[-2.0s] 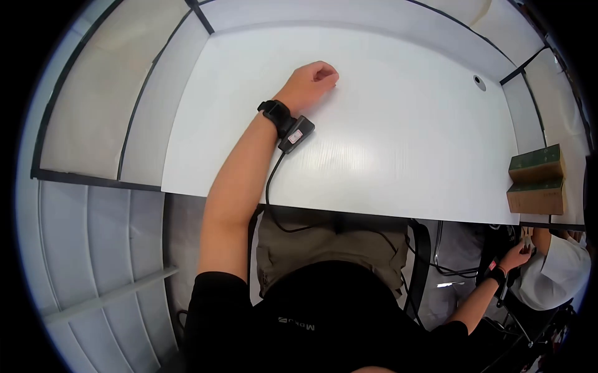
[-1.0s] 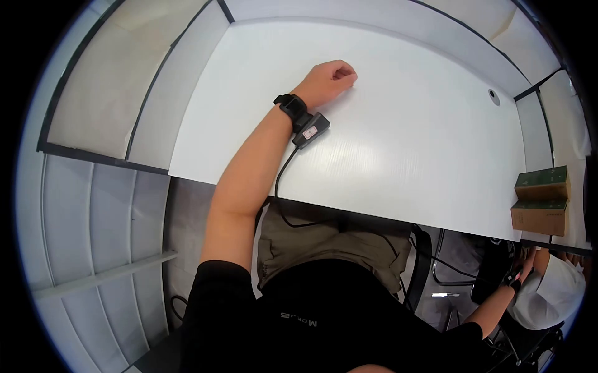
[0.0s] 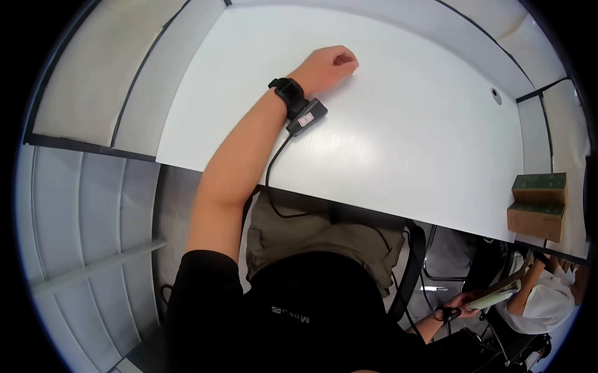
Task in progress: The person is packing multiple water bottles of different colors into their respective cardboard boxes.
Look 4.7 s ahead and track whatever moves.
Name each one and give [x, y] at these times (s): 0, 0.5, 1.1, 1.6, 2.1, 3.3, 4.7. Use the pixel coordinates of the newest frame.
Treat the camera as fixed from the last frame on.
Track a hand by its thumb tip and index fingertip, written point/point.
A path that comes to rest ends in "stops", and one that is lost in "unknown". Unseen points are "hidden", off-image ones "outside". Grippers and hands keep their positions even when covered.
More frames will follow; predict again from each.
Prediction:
light green water bottle: [492, 297] [504, 222] [405, 81] [384, 77] [421, 61] [463, 58] [463, 58]
green and brown cardboard box: [500, 283] [480, 191] [383, 88] [368, 96] [374, 76] [377, 77] [379, 77]
left hand: [357, 66]/[353, 65] [358, 68]/[355, 67] [358, 68]/[355, 63] [356, 69]/[355, 56] [352, 61]/[349, 47] [357, 66]/[345, 42] [357, 65]/[345, 41]
right hand: [477, 309]/[482, 299] [509, 260]/[509, 248] [411, 122]/[431, 114] [397, 114]/[412, 106] [429, 79]/[415, 70] [515, 138]/[530, 156] [436, 108]/[434, 105]

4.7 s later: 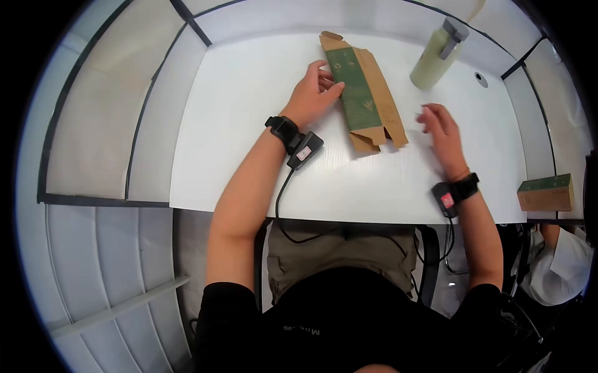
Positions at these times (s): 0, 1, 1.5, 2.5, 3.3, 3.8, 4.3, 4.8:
green and brown cardboard box: [364, 93] [334, 76] [338, 69] [334, 66] [342, 57] [337, 57] [344, 60] [352, 64]
left hand: [342, 86]/[326, 64] [333, 69]/[327, 63] [328, 59]/[323, 61] [347, 64]/[347, 66] [312, 51]/[355, 59] [312, 45]/[352, 59] [342, 71]/[338, 62] [341, 65]/[343, 69]
right hand: [425, 113]/[422, 109] [356, 109]/[365, 70] [382, 79]/[368, 62] [364, 84]/[359, 69] [362, 96]/[354, 70] [361, 103]/[360, 69] [364, 88]/[354, 92] [365, 95]/[378, 67]

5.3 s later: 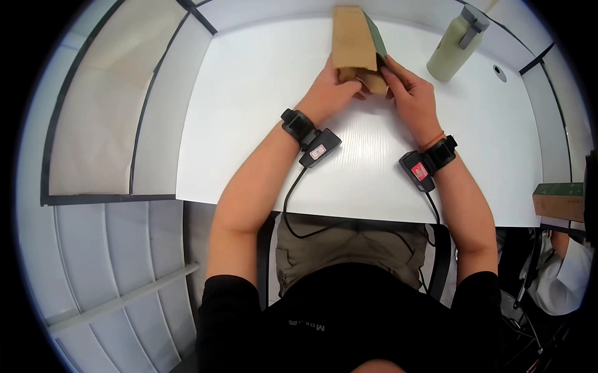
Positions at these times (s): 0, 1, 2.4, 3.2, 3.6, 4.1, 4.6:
light green water bottle: [457, 44] [457, 44] [445, 43] [393, 60] [391, 58] [388, 64] [389, 65]
green and brown cardboard box: [358, 48] [362, 42] [331, 43] [307, 33] [298, 36] [291, 42] [292, 42]
left hand: [367, 82]/[352, 50] [350, 74]/[348, 80] [344, 62]/[334, 84] [332, 52]/[332, 57] [335, 57]/[333, 66] [337, 59]/[330, 68] [336, 61]/[329, 69]
right hand: [386, 73]/[384, 59] [400, 75]/[394, 78] [422, 62]/[435, 55] [414, 80]/[417, 50] [422, 80]/[424, 50] [409, 84]/[418, 59] [408, 80]/[417, 65]

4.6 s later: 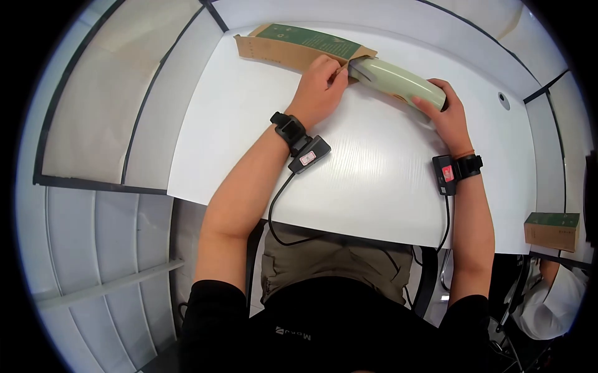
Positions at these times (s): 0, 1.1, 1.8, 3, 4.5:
light green water bottle: [398, 83] [386, 103] [378, 97] hidden hidden
green and brown cardboard box: [304, 48] [364, 65] [385, 65] [386, 67] [386, 70]
left hand: [346, 73]/[337, 80] [374, 111]/[367, 117] [360, 111]/[381, 78] [382, 128]/[385, 71] [377, 122]/[381, 66]
right hand: [415, 99]/[425, 85] [404, 104]/[405, 95] [401, 113]/[409, 117] [397, 104]/[400, 113] [397, 106]/[397, 113]

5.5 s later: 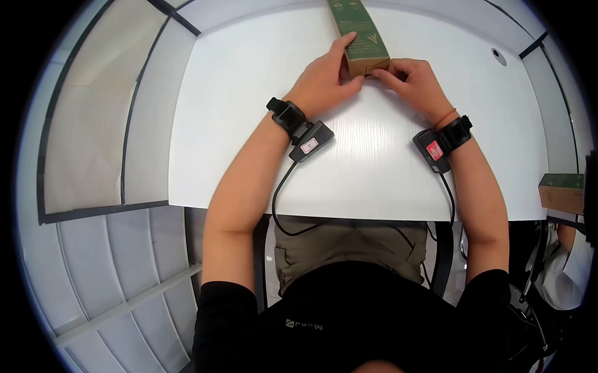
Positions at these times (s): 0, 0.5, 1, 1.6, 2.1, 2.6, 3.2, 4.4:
green and brown cardboard box: [360, 35] [357, 36] [357, 36] [354, 37] [355, 32] [376, 18] [375, 26] [364, 27]
left hand: [361, 80]/[351, 35] [361, 80]/[353, 35] [362, 81]/[353, 36] [358, 61]/[334, 35] [353, 52]/[349, 47] [359, 78]/[335, 16] [344, 52]/[336, 26] outside
right hand: [376, 74]/[388, 80] [382, 65]/[382, 35] [386, 65]/[380, 34] [383, 65]/[377, 51] [386, 51]/[373, 46] [378, 74]/[386, 22] [379, 66]/[388, 30] outside

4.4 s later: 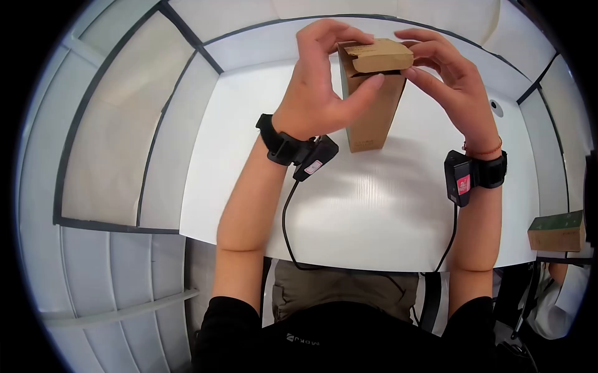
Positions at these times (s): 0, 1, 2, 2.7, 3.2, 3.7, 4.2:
green and brown cardboard box: [374, 95] [377, 98] [394, 92] [543, 234] [551, 233] [549, 228] [549, 228]
left hand: [375, 77]/[358, 32] [383, 90]/[386, 66] [339, 132]/[336, 110] [341, 133]/[340, 118] stops
right hand: [410, 72]/[403, 57] [409, 61]/[395, 44] [376, 145]/[398, 115] [512, 247]/[523, 239] [521, 247]/[534, 241] [538, 279]/[539, 276] [553, 252]/[556, 244]

